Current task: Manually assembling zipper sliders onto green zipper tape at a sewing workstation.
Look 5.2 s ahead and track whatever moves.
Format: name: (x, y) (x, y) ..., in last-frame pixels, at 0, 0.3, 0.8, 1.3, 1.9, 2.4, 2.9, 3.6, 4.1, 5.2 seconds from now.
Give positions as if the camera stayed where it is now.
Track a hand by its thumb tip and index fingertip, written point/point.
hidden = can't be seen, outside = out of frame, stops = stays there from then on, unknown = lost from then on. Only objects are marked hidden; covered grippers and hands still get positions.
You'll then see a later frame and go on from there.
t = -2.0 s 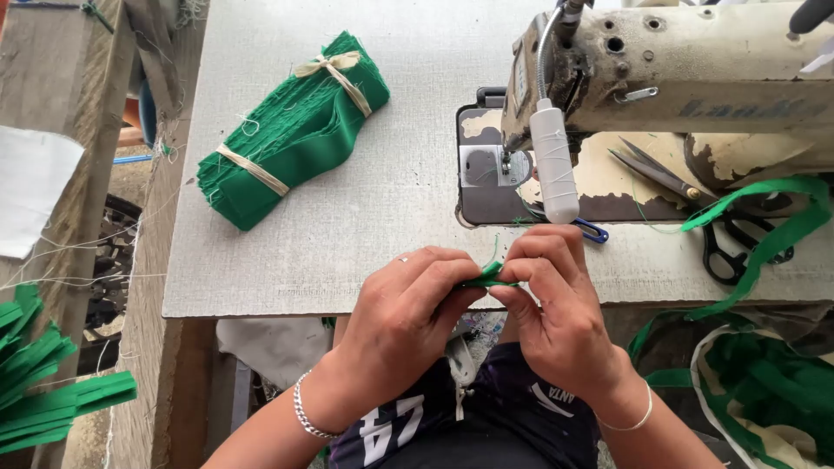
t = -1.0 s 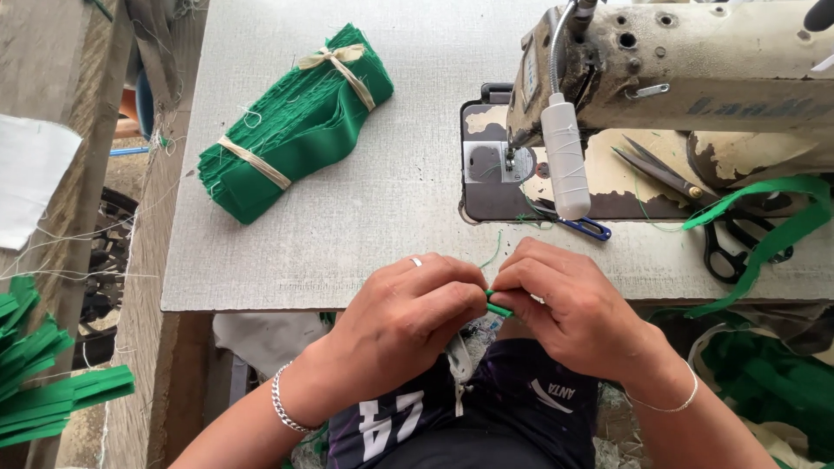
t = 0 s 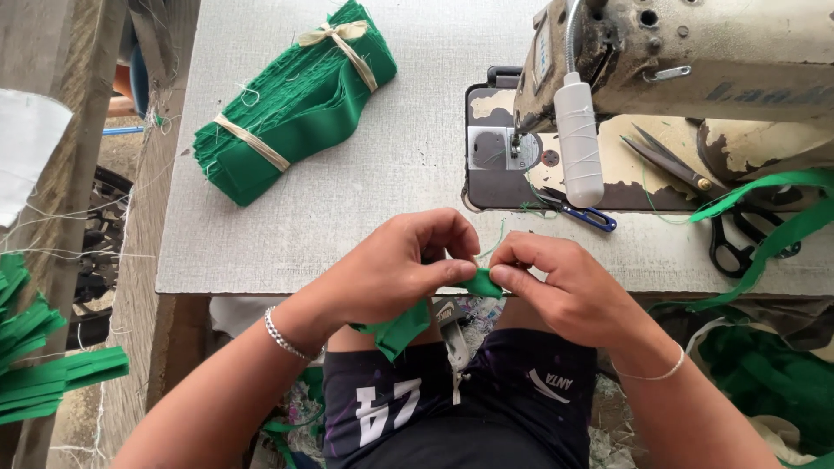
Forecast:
green zipper with fabric panels: (424, 306) (398, 315) (421, 318) (393, 163) (385, 207) (377, 192) (380, 200) (375, 204) (377, 217) (372, 216)
left hand: (468, 271)/(475, 261) (466, 262)/(477, 273) (478, 269)/(458, 288) (475, 220)/(470, 227) (481, 255)/(491, 231) (468, 275)/(477, 240) (490, 272)/(494, 232) (472, 251)/(475, 245) (480, 252)/(496, 241) (475, 256)/(482, 235)
right hand: (495, 267)/(495, 284) (489, 262)/(493, 277) (487, 275)/(485, 271) (519, 234)/(509, 232) (506, 252)/(497, 223) (499, 274)/(493, 229) (501, 273)/(494, 230) (504, 272)/(496, 234) (509, 265)/(499, 241) (508, 264)/(500, 239)

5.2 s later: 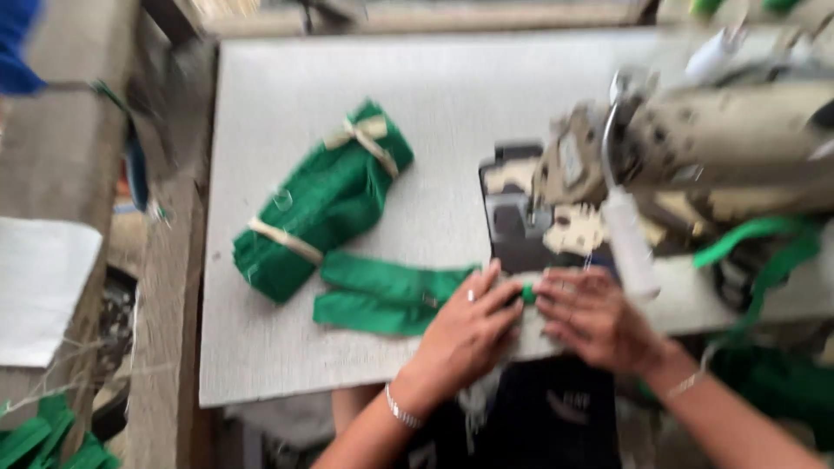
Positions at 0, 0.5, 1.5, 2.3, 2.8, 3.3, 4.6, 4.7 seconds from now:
green zipper with fabric panels: (410, 297) (413, 296) (431, 302) (446, 317) (426, 337) (442, 381) (449, 397) (461, 382)
left hand: (519, 328)/(522, 306) (504, 306)/(498, 302) (529, 299)/(523, 300) (549, 328)/(548, 328) (534, 338)/(539, 337) (561, 389)/(547, 328) (521, 376)/(519, 369) (519, 377)/(516, 374)
right hand: (546, 328)/(535, 306) (541, 327)/(530, 301) (531, 293)/(534, 292) (563, 330)/(563, 301) (553, 333)/(572, 308) (568, 358)/(572, 374) (593, 417)/(564, 416) (583, 396)/(563, 409)

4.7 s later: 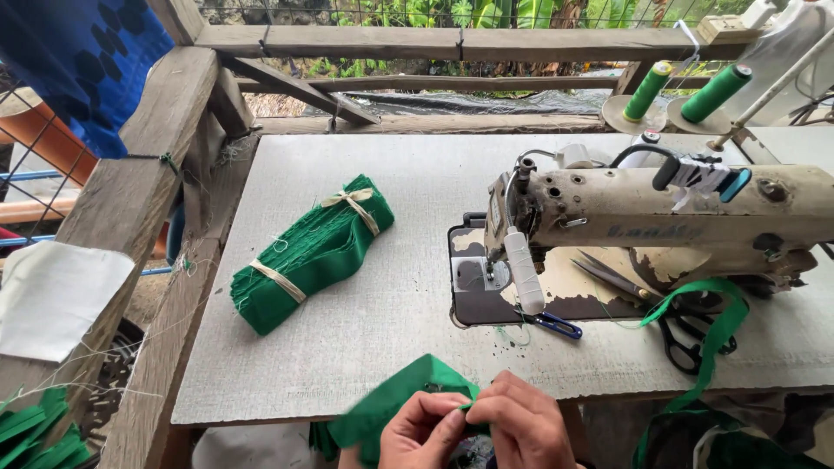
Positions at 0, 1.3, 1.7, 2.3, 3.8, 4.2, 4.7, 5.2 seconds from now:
green zipper with fabric panels: (397, 401) (462, 449) (470, 406) (471, 407) hidden (447, 431) (450, 403) (470, 412)
left hand: (460, 413)/(459, 412) (462, 408)/(459, 394) (466, 409)/(460, 403) (463, 401)/(456, 405) (464, 425)/(463, 403) (457, 419)/(452, 422) (451, 393)/(447, 403) (464, 401)/(454, 390)
right hand: (488, 403)/(473, 418) (483, 399)/(472, 394) (494, 378)/(489, 386) (496, 395)/(478, 375) (487, 367)/(490, 347) (477, 416)/(477, 412) (478, 409)/(469, 398) (481, 400)/(477, 391)

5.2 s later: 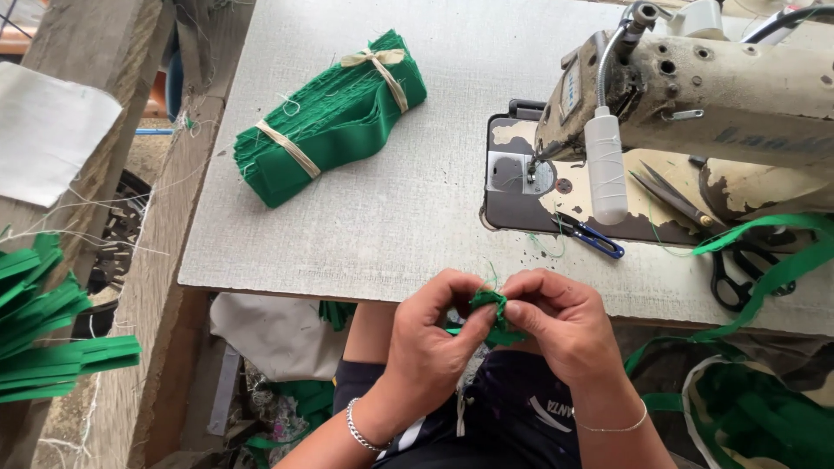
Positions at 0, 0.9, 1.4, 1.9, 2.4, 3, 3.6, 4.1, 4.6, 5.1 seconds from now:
green zipper with fabric panels: (495, 319) (504, 319) (357, 189) (396, 194) (392, 186) (399, 185) (402, 187) (406, 190) (410, 188) (417, 176)
left hand: (492, 308)/(483, 296) (506, 325)/(491, 303) (486, 207)/(497, 213) (488, 233)/(492, 222) (485, 218)/(490, 212) (495, 212)/(500, 206) (500, 206)/(505, 198) (506, 202)/(510, 196) (508, 200)/(510, 206) (518, 195)/(523, 195)
right hand: (507, 309)/(503, 298) (525, 319)/(521, 314) (507, 225)/(508, 246) (549, 191)/(531, 177) (532, 231)/(526, 230) (586, 212)/(600, 230) (551, 190)/(560, 204) (551, 183)/(563, 202) (538, 198)/(546, 182) (546, 208)/(542, 193)

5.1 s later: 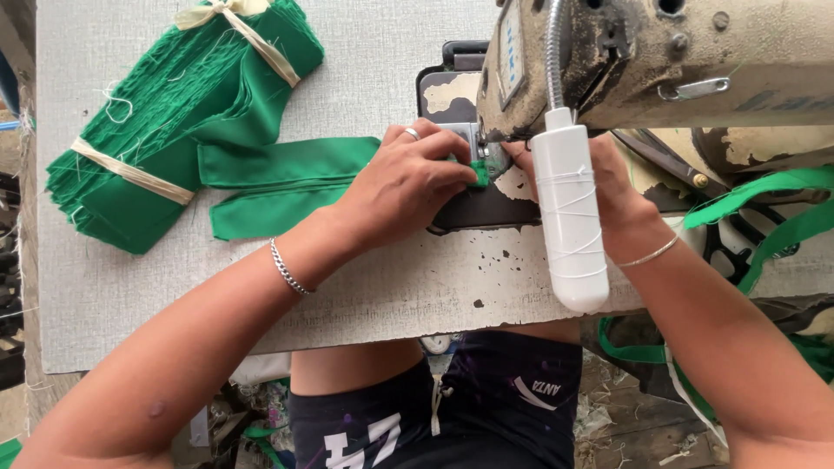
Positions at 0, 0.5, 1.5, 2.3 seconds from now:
green zipper with fabric panels: (326, 180) (330, 169) (336, 163) (340, 158)
left hand: (463, 183)/(468, 184) (465, 171)/(469, 169) (461, 201)/(470, 173) (461, 197)/(469, 171)
right hand: (504, 180)/(497, 162) (525, 183)/(517, 169) (502, 181)/(488, 165) (540, 187)/(543, 200)

